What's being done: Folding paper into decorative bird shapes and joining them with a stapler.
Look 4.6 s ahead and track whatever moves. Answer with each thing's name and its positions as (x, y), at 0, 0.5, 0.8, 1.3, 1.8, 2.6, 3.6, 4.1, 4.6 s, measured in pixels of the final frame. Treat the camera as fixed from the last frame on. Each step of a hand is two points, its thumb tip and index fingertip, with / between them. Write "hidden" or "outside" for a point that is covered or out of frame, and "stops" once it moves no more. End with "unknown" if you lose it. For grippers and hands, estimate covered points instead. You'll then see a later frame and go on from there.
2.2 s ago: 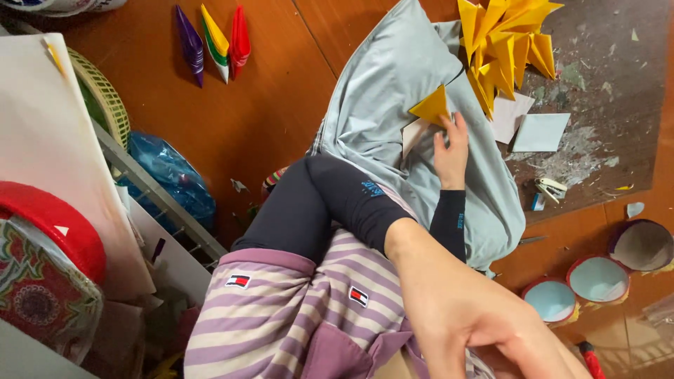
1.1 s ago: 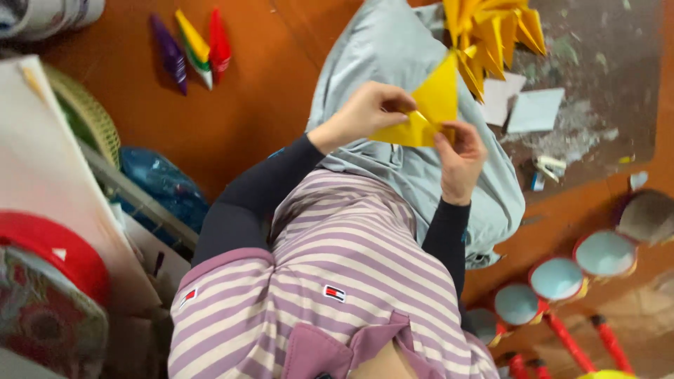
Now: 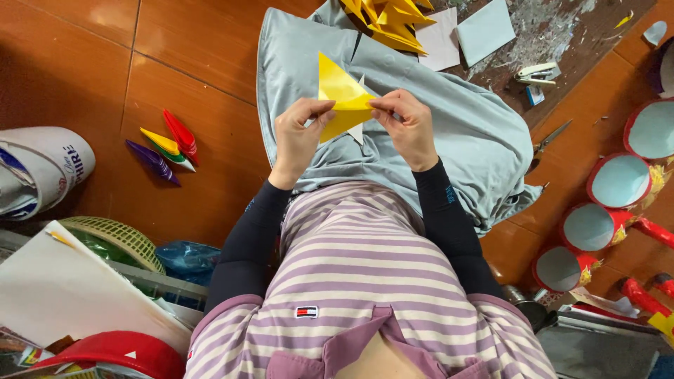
yellow paper triangle: (341, 99) (346, 99) (356, 111) (356, 133) (355, 139) (350, 137) (362, 123) stops
left hand: (332, 113)/(330, 102) (324, 114)/(323, 110) (360, 120)/(358, 101) (353, 117)/(354, 119) (353, 120)/(355, 122) (334, 142)/(347, 135) (365, 126)/(361, 139) (355, 126)/(355, 138) (346, 122)/(347, 123)
right hand: (372, 112)/(370, 102) (379, 107)/(379, 103) (377, 107)/(379, 102) (381, 107)/(379, 95) (367, 113)/(366, 113) (389, 124)/(382, 119) (378, 107)/(373, 109) (369, 114)/(364, 105) (387, 91)/(386, 96)

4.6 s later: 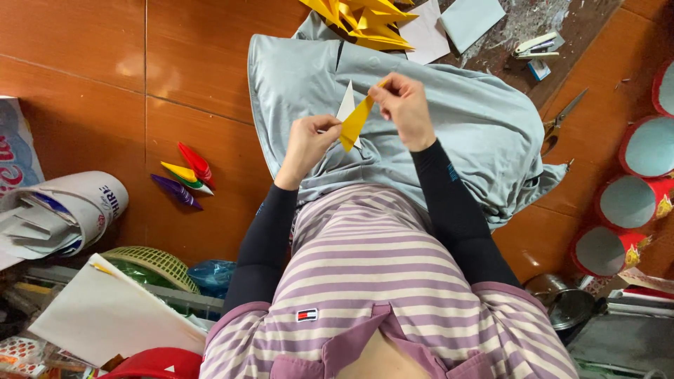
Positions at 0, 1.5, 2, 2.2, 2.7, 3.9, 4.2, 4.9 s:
yellow paper triangle with white back: (347, 105) (343, 127) (318, 115) (331, 145) (335, 111) (339, 150) (345, 143) (347, 147)
yellow paper triangle with white back: hidden hidden (364, 117) (373, 128) stops
left hand: (338, 127)/(341, 128) (334, 106)/(339, 100) (296, 92)/(299, 99) (330, 121)/(330, 97) (333, 119)/(334, 106) (345, 128)/(352, 124) (347, 120)/(349, 121) (351, 115)/(350, 115)
right hand: (372, 90)/(373, 95) (342, 118)/(352, 127) (366, 103)/(369, 104) (356, 126)/(353, 88) (361, 107)/(362, 105) (379, 127)/(368, 129) (373, 117)/(362, 90) (362, 105)/(359, 111)

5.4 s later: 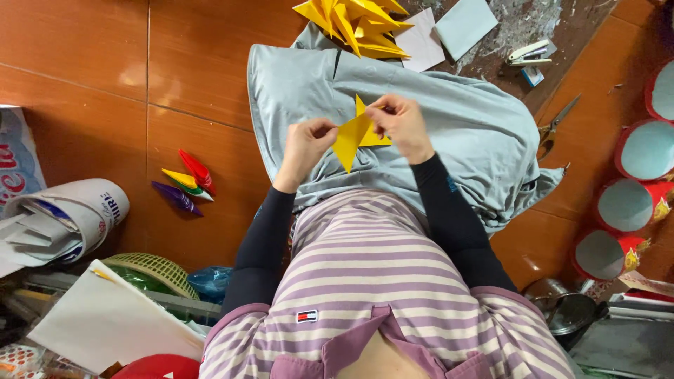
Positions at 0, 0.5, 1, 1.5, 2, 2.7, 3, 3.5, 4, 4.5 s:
yellow paper triangle with white back: (351, 139) (340, 125) (339, 150) (355, 123) (354, 117) (359, 121) (360, 117) (376, 57) (409, 19) (409, 19)
yellow paper triangle with white back: (372, 135) (372, 135) (372, 135) (372, 135) (372, 135) (372, 135) (372, 135) (372, 135) (357, 123) (345, 116)
left hand: (335, 130)/(335, 130) (337, 126)/(339, 112) (334, 156)/(353, 129) (351, 133)/(356, 142) (352, 129)/(351, 140) (354, 131)/(352, 148) (351, 129)/(352, 137) (328, 130)/(329, 131) (342, 125)/(339, 111) (333, 115)/(335, 106)
right hand: (367, 111)/(368, 115) (371, 113)/(373, 109) (371, 131)/(366, 134) (360, 129)/(351, 114) (359, 114)/(353, 116) (388, 93)/(385, 95) (353, 124)/(351, 128) (398, 59)/(395, 65) (355, 127)/(364, 123) (347, 137)/(361, 136)

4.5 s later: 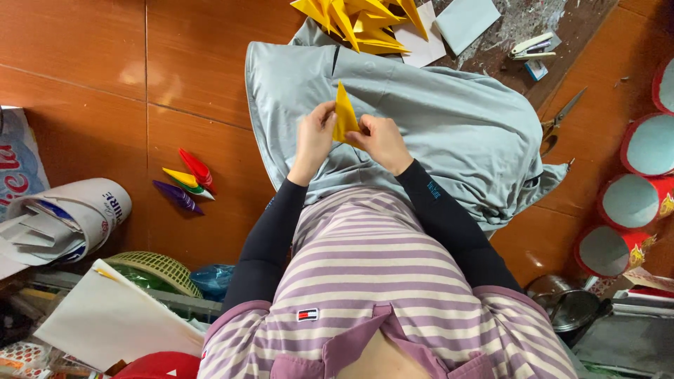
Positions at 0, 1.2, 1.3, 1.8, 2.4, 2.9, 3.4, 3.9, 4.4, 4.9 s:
yellow paper triangle with white back: (344, 116) (316, 117) (320, 119) (324, 118) (337, 120) (358, 112) (365, 104) (384, 111) (375, 125) (353, 126)
yellow paper triangle with white back: hidden hidden hidden hidden hidden (332, 108) (322, 109) (357, 110) stops
left hand: (334, 114)/(335, 104) (322, 111)/(324, 98) (325, 110)/(332, 99) (329, 110)/(335, 111) (329, 110)/(339, 120) (325, 109)/(324, 121) (369, 143)/(376, 114) (330, 122)/(337, 111) (368, 145)/(376, 117) (341, 117)/(347, 109)
right hand: (348, 135)/(362, 135) (346, 135)/(353, 129) (343, 134)/(358, 130) (358, 122)/(361, 122) (368, 119)/(367, 115) (389, 109)/(385, 104) (395, 108)/(396, 113) (410, 107)/(408, 108) (397, 122)/(404, 108) (389, 116)/(391, 100)

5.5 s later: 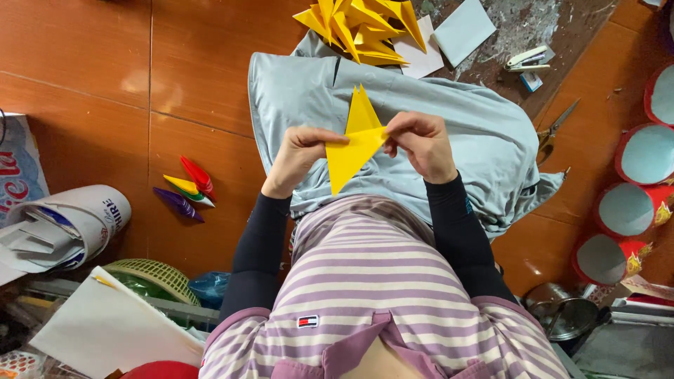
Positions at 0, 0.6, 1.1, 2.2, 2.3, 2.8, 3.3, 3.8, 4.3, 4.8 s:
yellow paper triangle with white back: (351, 156) (353, 160) (350, 161) (350, 159) (348, 157) (351, 127) (344, 156) (363, 129) stops
left hand: (332, 148)/(344, 140) (325, 152)/(337, 155) (355, 139)/(357, 141) (355, 131)/(356, 129) (352, 130)/(353, 130) (332, 121)/(337, 108) (331, 170)/(350, 151) (355, 141)/(359, 150) (359, 142)/(358, 150) (354, 136)/(354, 149)
right hand: (395, 132)/(391, 132) (394, 142)/(388, 143) (386, 133)/(375, 126) (365, 122)/(363, 117) (364, 122)/(362, 126) (385, 107)/(384, 107) (381, 137)/(373, 138) (369, 135)/(360, 110) (370, 119)/(365, 123) (364, 123)/(356, 121)

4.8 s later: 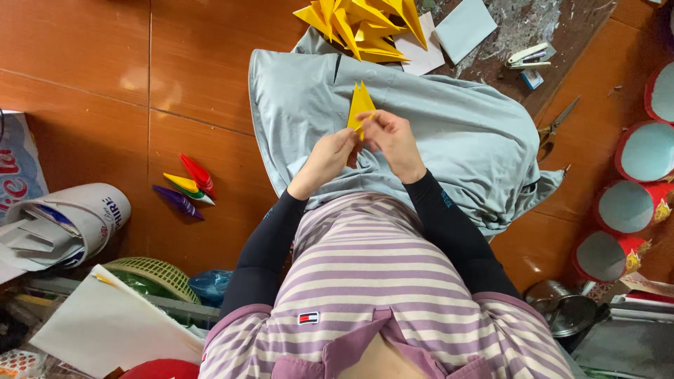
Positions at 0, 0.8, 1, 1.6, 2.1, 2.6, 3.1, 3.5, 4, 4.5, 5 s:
yellow paper triangle with white back: (360, 103) (357, 118) (352, 125) (350, 140) (352, 140) (346, 129) (343, 131) (343, 156) (357, 126) (350, 143) (357, 130)
left hand: (356, 135)/(356, 149) (341, 129)/(344, 122) (340, 126)/(337, 110) (346, 126)/(345, 124) (350, 124)/(349, 122) (332, 120)/(324, 104) (338, 133)/(346, 122) (343, 142)/(362, 137) (354, 138)/(356, 146) stops
right hand: (365, 122)/(357, 120) (357, 123)/(369, 117) (356, 126)/(361, 127) (351, 120)/(352, 117) (365, 105)/(363, 104) (373, 110)/(372, 109) (368, 125)/(367, 120) (371, 141)/(365, 147) (363, 128)/(356, 118) (364, 119)/(361, 119) (364, 116)/(366, 121)

